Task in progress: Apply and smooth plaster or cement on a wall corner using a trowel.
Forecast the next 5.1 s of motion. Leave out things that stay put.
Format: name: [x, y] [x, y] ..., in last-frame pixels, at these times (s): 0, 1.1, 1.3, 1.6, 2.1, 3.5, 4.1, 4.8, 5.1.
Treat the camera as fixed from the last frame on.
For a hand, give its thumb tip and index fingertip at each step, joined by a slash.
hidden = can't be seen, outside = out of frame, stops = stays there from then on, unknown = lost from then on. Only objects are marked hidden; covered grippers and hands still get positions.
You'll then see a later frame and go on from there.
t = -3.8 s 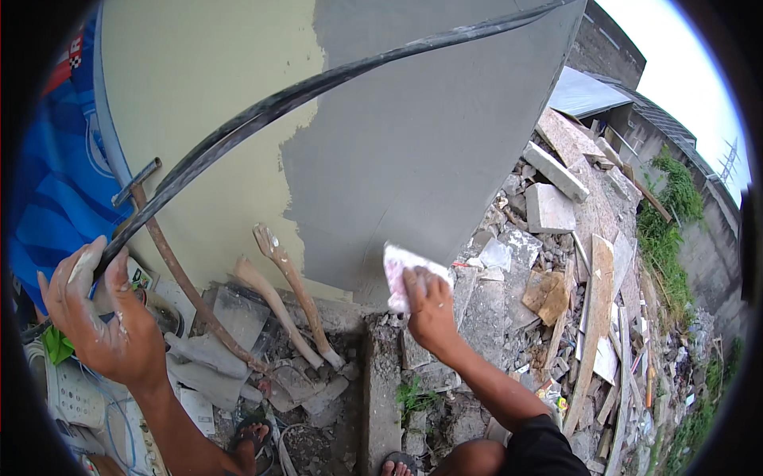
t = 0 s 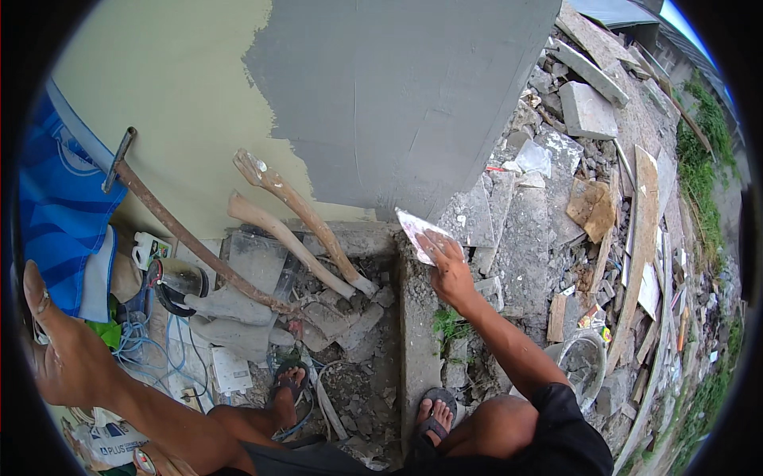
flat plastic plastering scraper with pink print: [423, 236] [496, 127] [448, 230] [401, 255] [408, 213] [374, 250] [330, 206] [322, 206] [308, 159]
bundle of black cables: hidden hidden [59, 112] [105, 66] [143, 1] [403, 66] stops
paint-spattered wooden tool handle: [310, 218] [310, 218] [310, 218] [310, 218] [310, 218] [292, 231] [287, 263] [282, 279] [288, 284]
right hand: [437, 259]/[421, 232] [500, 171]/[495, 159] [434, 255]/[440, 244] [401, 264]/[409, 257] [383, 212]/[400, 219] [364, 263]/[380, 249] [313, 221]/[339, 218] [293, 212]/[325, 211] [276, 144]/[303, 161]

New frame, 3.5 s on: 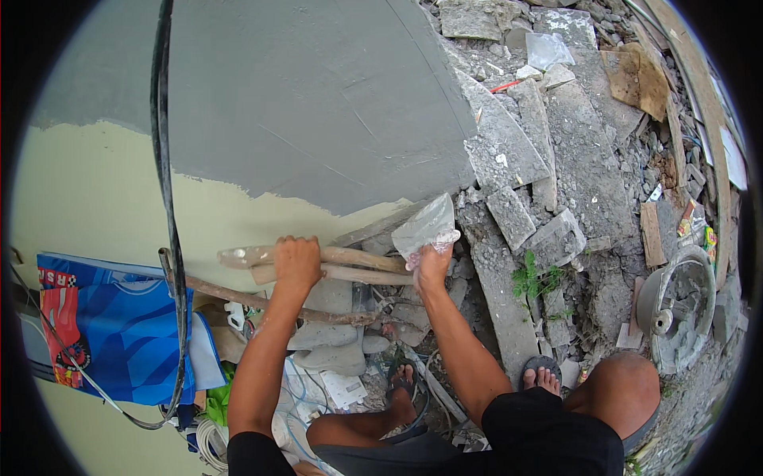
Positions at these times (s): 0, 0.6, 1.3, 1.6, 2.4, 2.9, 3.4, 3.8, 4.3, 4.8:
flat plastic plastering scraper with pink print: [427, 230] [359, 211] [355, 213] [300, 190] [393, 207] [242, 115] [444, 221] [444, 211] [514, 176] hidden
paint-spattered wooden tool handle: [328, 255] [337, 284] [335, 302] [343, 305] [334, 296] [349, 291] [342, 288] [341, 284] [334, 276] [350, 272]
left hand: [325, 272]/[310, 249] [300, 303]/[296, 287] [307, 332]/[298, 315] [312, 325]/[298, 316] [311, 318]/[305, 303] [318, 314]/[310, 303] [303, 313]/[299, 298] [306, 304]/[303, 288] [363, 289]/[347, 263] [649, 258]/[624, 238]
right hand: [421, 247]/[433, 225] [350, 232]/[374, 217] [329, 232]/[360, 216] [263, 197]/[299, 193] [376, 211]/[401, 204] [206, 151]/[250, 130] [433, 236]/[445, 219] [435, 223]/[451, 209] [523, 198]/[530, 187] unknown

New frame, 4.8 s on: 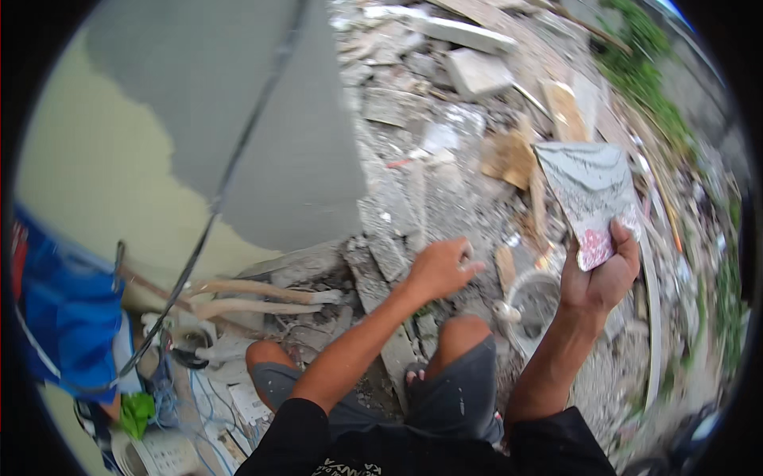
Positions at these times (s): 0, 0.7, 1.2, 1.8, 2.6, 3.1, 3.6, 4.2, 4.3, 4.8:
flat plastic plastering scraper with pink print: [589, 196] [602, 394] [526, 386] [519, 381] [534, 392] [568, 359] [567, 352] [617, 319] [614, 277] [392, 236]
metal trowel with wooden handle: [513, 313] [525, 306] [533, 302] [518, 313] [522, 323] [513, 330] [497, 341] [538, 317] [528, 316] [519, 315]
left hand: [482, 269]/[464, 260] [545, 307]/[541, 305] [530, 290]/[528, 288] [521, 315]/[515, 314] [499, 339]/[496, 337] [480, 353]/[488, 328] [471, 349]/[501, 329] [516, 333]/[512, 315] [507, 326]/[500, 304] [376, 355]/[369, 338]
right hand: [620, 229]/[615, 202] [601, 410]/[605, 402] [534, 396]/[541, 379] [532, 389]/[537, 373] [545, 399]/[548, 389] [578, 374]/[577, 361] [579, 371]/[583, 355] [625, 344]/[626, 316] [629, 302]/[624, 267] [404, 227]/[392, 227]

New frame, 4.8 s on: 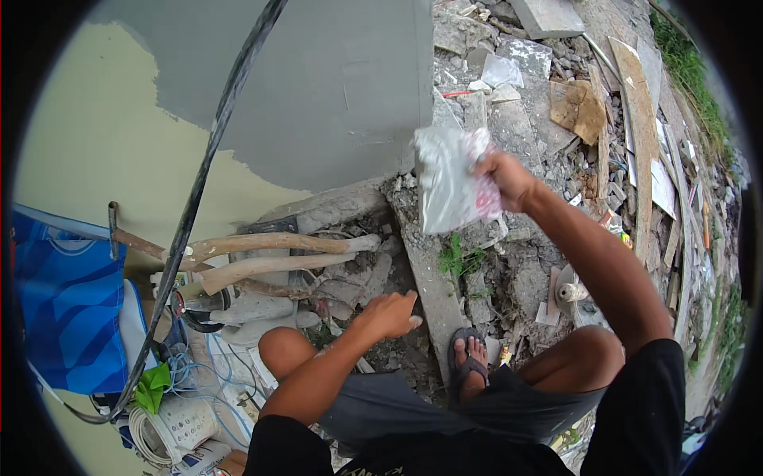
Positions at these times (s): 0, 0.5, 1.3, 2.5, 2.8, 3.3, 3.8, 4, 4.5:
flat plastic plastering scraper with pink print: [455, 178] [390, 206] [373, 191] [393, 175] [331, 191] [326, 193] [354, 148] [363, 176] [364, 185]
left hand: [421, 320]/[412, 298] [383, 362]/[380, 341] [365, 375]/[369, 363] [377, 375]/[374, 367] [375, 376]/[379, 365] [381, 375]/[383, 366] [378, 380]/[376, 372] [374, 378]/[374, 369] [381, 376]/[377, 366]
right hand: [473, 169]/[455, 168] [392, 215]/[397, 207] [356, 205]/[370, 194] [376, 192]/[394, 179] [334, 220]/[344, 190] [320, 211]/[340, 190] [341, 179]/[362, 160] [338, 199]/[360, 177] [348, 201]/[366, 188]

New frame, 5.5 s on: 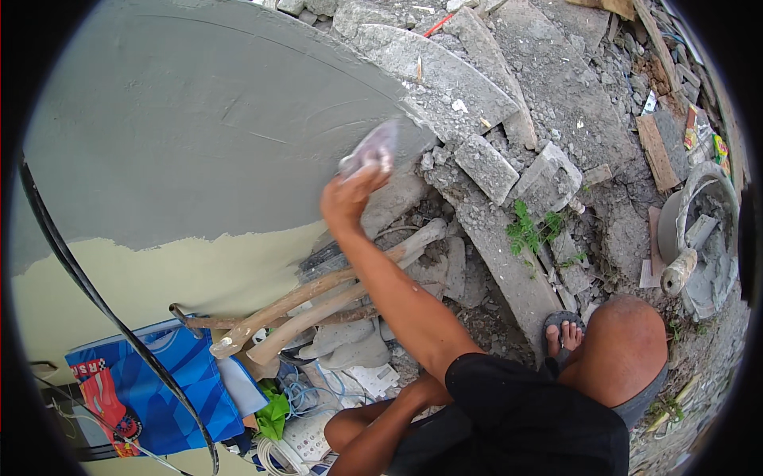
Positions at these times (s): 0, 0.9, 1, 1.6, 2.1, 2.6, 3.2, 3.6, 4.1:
flat plastic plastering scraper with pink print: [372, 150] [279, 171] [271, 209] [379, 177] [305, 208] [314, 238] [343, 175] [399, 106] [401, 157]
right hand: [342, 177]/[364, 159] [278, 209]/[283, 183] [283, 238]/[283, 211] [364, 202]/[383, 184] [288, 245]/[296, 211] [313, 260]/[322, 239] [353, 172]/[360, 154] [403, 125]/[407, 78] [384, 176]/[410, 156]

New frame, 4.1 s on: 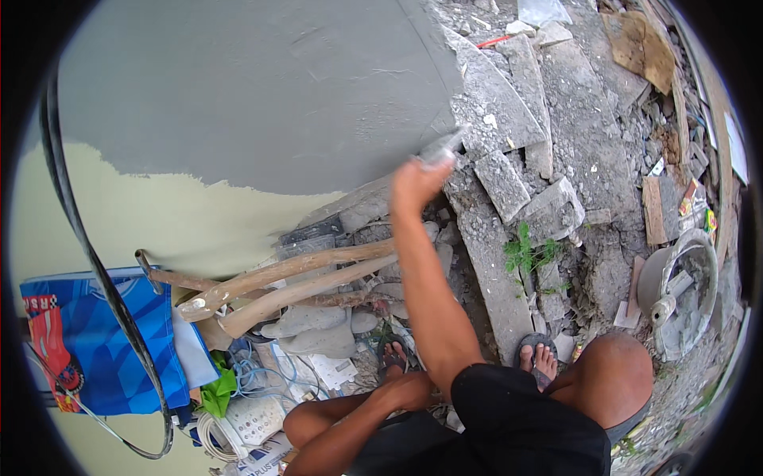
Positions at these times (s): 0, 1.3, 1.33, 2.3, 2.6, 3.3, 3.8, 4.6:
flat plastic plastering scraper with pink print: [441, 149] [268, 164] [252, 182] [399, 158] [382, 114] [302, 82] [386, 148] outside
left hand: [442, 396]/[442, 376] [415, 384]/[408, 360] [412, 382]/[404, 358] [423, 382]/[430, 364] unknown
right hand: [420, 162]/[449, 151] [266, 194]/[296, 155] [262, 212]/[288, 170] [366, 190]/[399, 157] [352, 140]/[391, 110] [265, 115]/[270, 82] [367, 168]/[405, 144] [90, 63]/outside

